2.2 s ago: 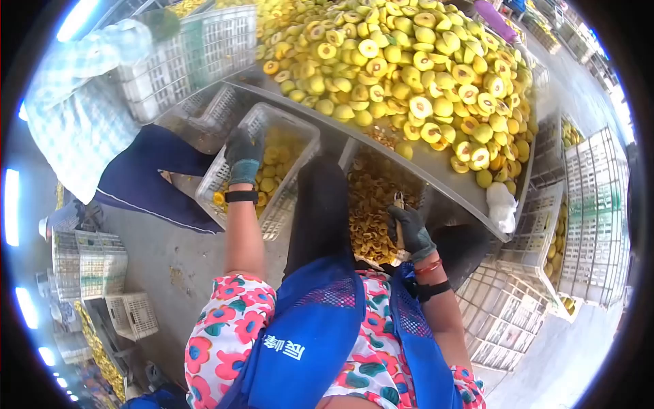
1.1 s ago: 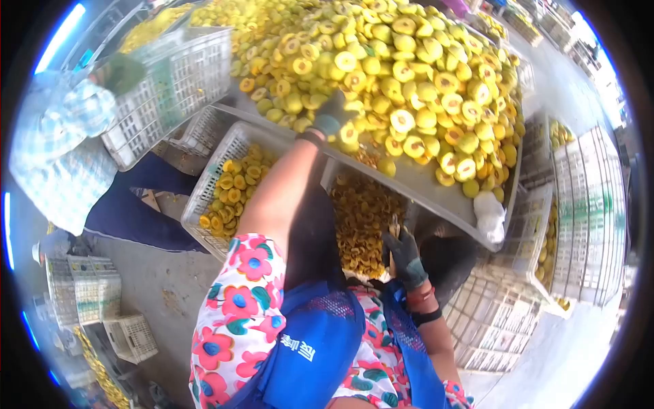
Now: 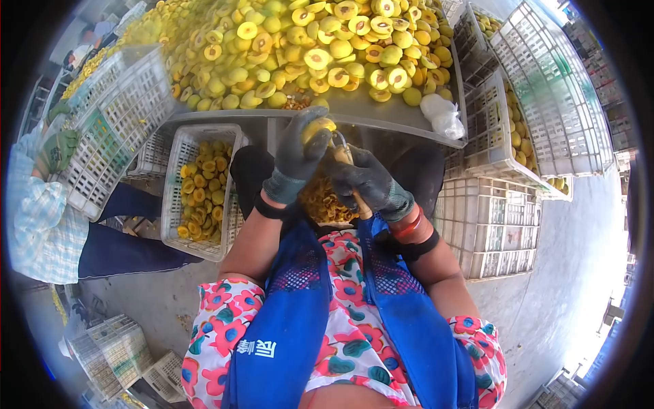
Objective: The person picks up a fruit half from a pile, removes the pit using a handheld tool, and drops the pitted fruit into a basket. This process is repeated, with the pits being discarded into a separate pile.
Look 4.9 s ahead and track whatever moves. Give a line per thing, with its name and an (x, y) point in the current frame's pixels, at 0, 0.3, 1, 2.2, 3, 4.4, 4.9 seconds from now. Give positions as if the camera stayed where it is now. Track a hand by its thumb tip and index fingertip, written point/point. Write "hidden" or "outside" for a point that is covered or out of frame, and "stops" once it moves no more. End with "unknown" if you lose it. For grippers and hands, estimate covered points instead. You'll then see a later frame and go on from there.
wooden-handled pitting tool: (345, 162) (322, 165) (332, 158) (323, 180) (333, 175) (331, 163) (327, 165)
yellow peach half: (319, 131) (316, 132) (313, 137) (313, 143) hidden hidden hidden
left hand: (326, 131)/(320, 110) (294, 129)/(313, 112) (305, 146)/(311, 117) (288, 133)/(315, 124) (244, 100)/(231, 96) (296, 138)/(304, 119) (307, 145)/(310, 125)
right hand: (334, 168)/(332, 169) (312, 179)/(312, 169) (319, 174)/(317, 168) (313, 196)/(310, 195) (323, 182)/(326, 182) (317, 174)/(327, 160) (316, 184)/(314, 174)

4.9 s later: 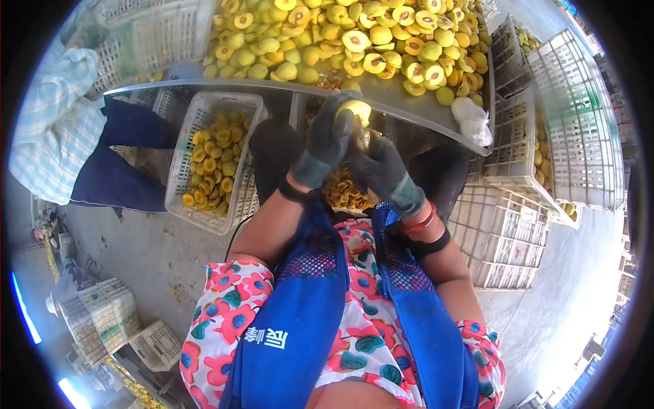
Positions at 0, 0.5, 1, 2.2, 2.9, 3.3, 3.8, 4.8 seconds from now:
wooden-handled pitting tool: (363, 140) (363, 154) (363, 148) (364, 134) (369, 134) (379, 145) (364, 144) (356, 152)
yellow peach half: (354, 113) (354, 123) (244, 108) hidden hidden hidden hidden hidden
yellow peach half: hidden hidden hidden (312, 62) (358, 107) (364, 112) (366, 115) (249, 110)
left hand: (350, 112)/(352, 94) (351, 122)/(358, 106) (242, 107)/(231, 97) (304, 57)/(315, 54) (356, 121)/(353, 82) (363, 130)/(362, 89) (350, 99)/(371, 95) (246, 106)/(246, 91)
right hand: (348, 158)/(346, 147) (352, 163)/(348, 168) (351, 154)/(351, 158) (352, 141)/(355, 144) (357, 145)/(356, 137) (366, 148)/(357, 145) (350, 153)/(343, 152) (347, 161)/(350, 165)

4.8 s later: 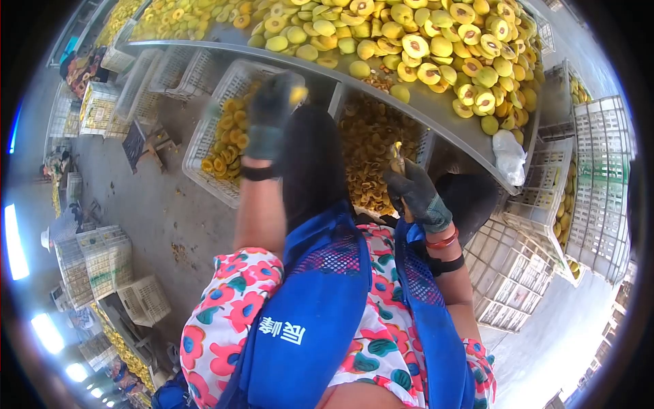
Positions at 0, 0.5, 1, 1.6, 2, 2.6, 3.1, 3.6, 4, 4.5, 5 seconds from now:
wooden-handled pitting tool: (399, 167) (404, 163) (425, 160) (435, 149) (436, 152) (433, 159) (432, 185) (396, 170) (401, 167) (428, 171) (410, 117)
yellow peach half: hidden hidden (418, 57) (431, 111) (434, 126) (437, 134) (444, 151) (304, 80) hidden hidden hidden
left hand: (293, 90)/(297, 75) (385, 46)/(374, 24) (424, 61)/(418, 38) (437, 114)/(433, 96) (435, 126)/(431, 103) (437, 132)/(436, 114) (440, 142)/(447, 135) (310, 93)/(303, 73) (213, 112)/(201, 104) (276, 147)/(272, 137) (272, 155)/(268, 149)
right hand: (388, 174)/(389, 178) (392, 168)/(394, 169) (413, 165)/(415, 167) (420, 152)/(422, 151) (426, 157)/(429, 149) (423, 166)/(422, 153) (421, 187)/(417, 192) (387, 182)/(393, 178) (394, 179)/(403, 171) (418, 180)/(426, 178) (400, 123)/(413, 118)

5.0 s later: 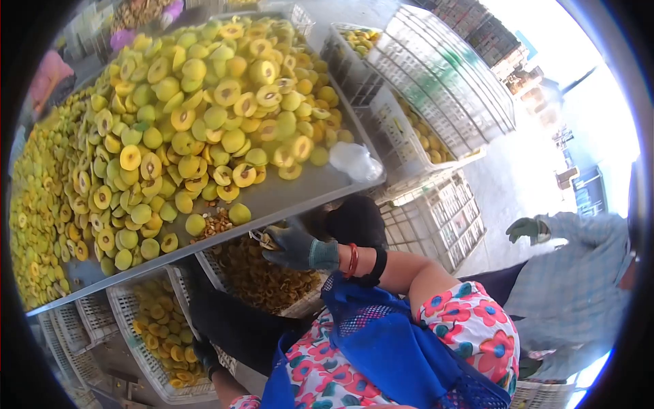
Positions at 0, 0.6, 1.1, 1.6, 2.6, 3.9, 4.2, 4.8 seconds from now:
wooden-handled pitting tool: (266, 240) (365, 214) (511, 216) (498, 215) (339, 247) (349, 247) (347, 250) (338, 261)
yellow peach half: hidden hidden hidden hidden hidden (300, 260) (295, 256) (282, 258)
left hand: (205, 335)/(197, 332) (216, 312)/(210, 306) (234, 298)/(229, 290) (236, 288)/(230, 280) (228, 213)/(214, 199) (302, 261)/(303, 245) (284, 256)/(286, 242) (269, 259)/(276, 244)
right hand: (265, 254)/(268, 238) (373, 210)/(363, 213) (507, 209)/(507, 212) (496, 209)/(495, 210) (331, 261)/(332, 250) (343, 262)/(345, 247) (342, 266)/(344, 251) (335, 275)/(336, 261)

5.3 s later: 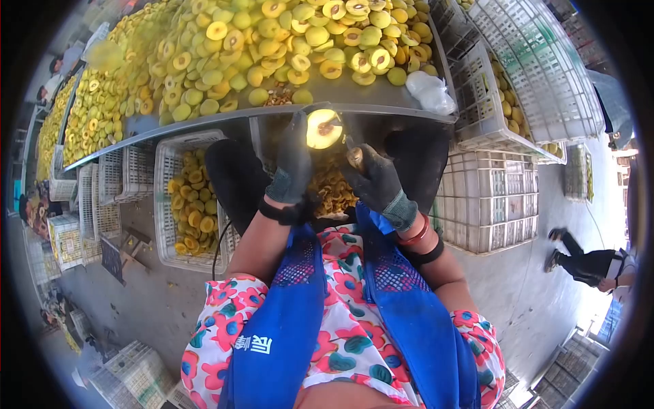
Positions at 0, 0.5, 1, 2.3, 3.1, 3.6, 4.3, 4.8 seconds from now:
wooden-handled pitting tool: (355, 156) (357, 145) (345, 153) (335, 163) (330, 167) (312, 191) (322, 174) (317, 165)
yellow peach half: (323, 128) (321, 136) (327, 135) (329, 140) (326, 144) (291, 150) hidden hidden
left hand: (311, 118)/(327, 111) (307, 125)/(323, 114) (320, 134)/(326, 120) (307, 132)/(333, 124) (313, 125)/(332, 128) (283, 135)/(291, 131) (187, 117)/(166, 111) (222, 92)/(206, 80)
right hand: (343, 168)/(351, 159) (343, 160)/(345, 154) (334, 168)/(338, 158) (324, 182)/(317, 168) (315, 181)/(314, 177) (308, 203)/(311, 208) (312, 181)/(323, 190) (308, 175)/(321, 184)

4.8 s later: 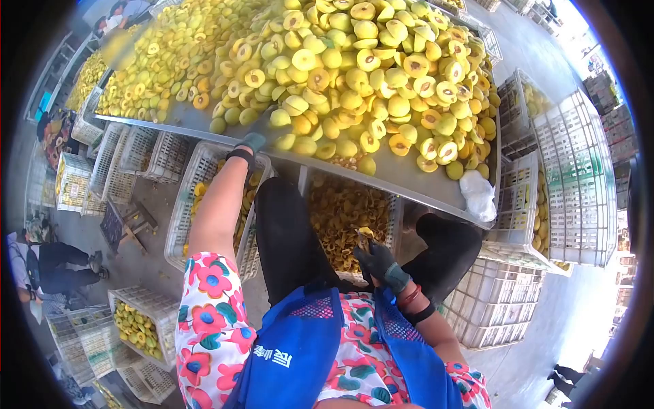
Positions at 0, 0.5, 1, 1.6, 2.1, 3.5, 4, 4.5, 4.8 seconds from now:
wooden-handled pitting tool: (365, 243) (363, 243) (352, 245) (352, 252) (375, 252) (398, 260) (392, 255) (388, 255) (386, 263)
left hand: (291, 128)/(277, 107) (302, 125)/(287, 104) (325, 138)/(325, 114) (383, 164)/(378, 134) (386, 127)/(385, 122) (386, 238)/(381, 218) (388, 250)/(390, 222) (388, 255)/(388, 225) (383, 257)/(385, 228)
right hand: (354, 250)/(362, 261) (353, 251)/(358, 258) (343, 248)/(347, 256) (347, 256)/(353, 264) (366, 261)/(367, 264) (385, 270)/(393, 259) (377, 263)/(383, 252) (373, 264)/(370, 253) (372, 274)/(368, 269)

